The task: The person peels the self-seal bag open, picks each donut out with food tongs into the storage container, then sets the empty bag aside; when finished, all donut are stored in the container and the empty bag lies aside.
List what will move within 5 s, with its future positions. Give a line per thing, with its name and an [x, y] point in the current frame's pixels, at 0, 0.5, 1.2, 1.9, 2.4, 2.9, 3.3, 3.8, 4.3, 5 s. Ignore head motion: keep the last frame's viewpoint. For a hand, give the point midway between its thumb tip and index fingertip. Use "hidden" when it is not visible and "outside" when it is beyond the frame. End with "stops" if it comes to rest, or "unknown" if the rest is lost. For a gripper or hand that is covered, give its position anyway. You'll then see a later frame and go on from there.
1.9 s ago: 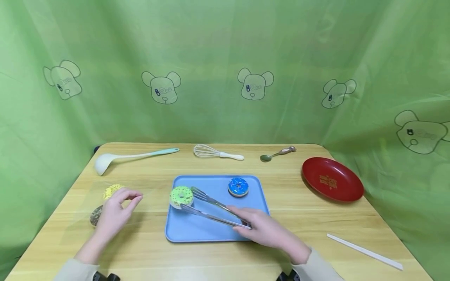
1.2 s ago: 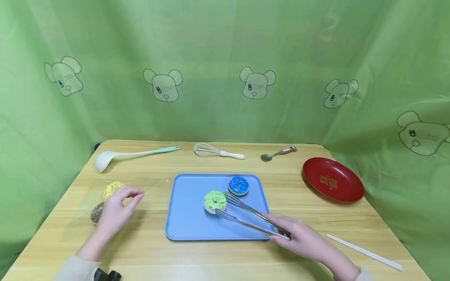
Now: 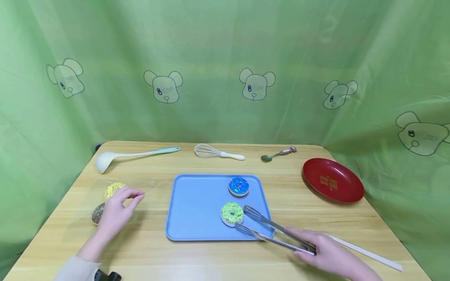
metal food tongs: [276, 233] [269, 220] [212, 201] [174, 208] [152, 205] [145, 203] [141, 201] [139, 200] [145, 201] [161, 204]
yellow frosted donut: [115, 192] [115, 192] [115, 192] [115, 192] [115, 192] [115, 192] [110, 191] [111, 190] [116, 191] [132, 193]
right hand: [298, 239] [289, 226] [233, 205] [194, 209] [173, 207] [164, 204] [160, 205] [160, 203] [165, 203] [182, 206]

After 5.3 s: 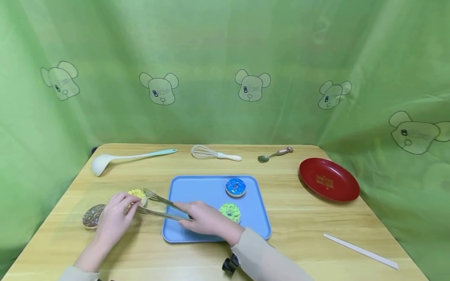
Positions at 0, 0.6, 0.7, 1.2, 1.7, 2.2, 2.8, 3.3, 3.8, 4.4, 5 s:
metal food tongs: [166, 208] [185, 211] [189, 210] [213, 204] [223, 200] [225, 200] [211, 202] [183, 211] [164, 217] [153, 212] [142, 210]
yellow frosted donut: [136, 198] [153, 198] [158, 197] [181, 190] [193, 188] stops
right hand: [187, 211] [208, 213] [212, 213] [234, 209] [243, 206] [245, 205] [232, 205] [205, 213] [186, 219] [178, 210] [168, 207]

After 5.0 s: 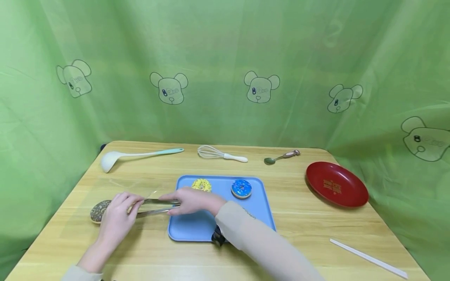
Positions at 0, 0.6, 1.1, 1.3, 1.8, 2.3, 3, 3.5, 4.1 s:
metal food tongs: [149, 208] [143, 208] [140, 205] [140, 205] [145, 203] [147, 201] [142, 202] [148, 202] [167, 202]
chocolate sprinkled donut: [102, 212] [102, 212] [100, 207] [100, 207] [108, 202] [110, 199] [108, 199] [114, 197] [133, 195]
right hand: [175, 206] [167, 207] [164, 206] [164, 206] [169, 204] [171, 202] [164, 204] [170, 203] [187, 204]

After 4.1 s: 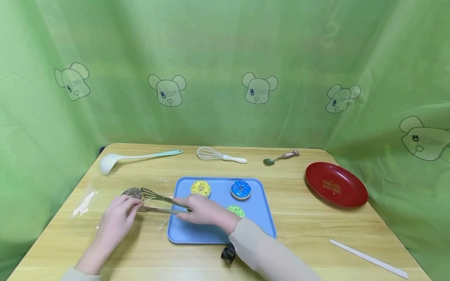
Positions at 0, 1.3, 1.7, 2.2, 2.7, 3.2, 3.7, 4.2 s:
metal food tongs: [166, 205] [218, 211] [233, 220] [235, 226] [253, 214] [287, 197] [297, 198] [294, 202]
chocolate sprinkled donut: [131, 197] [179, 200] [193, 210] [193, 216] stops
right hand: [186, 206] [241, 216] [255, 225] [256, 229] [273, 218] [306, 206] [315, 203] [309, 207]

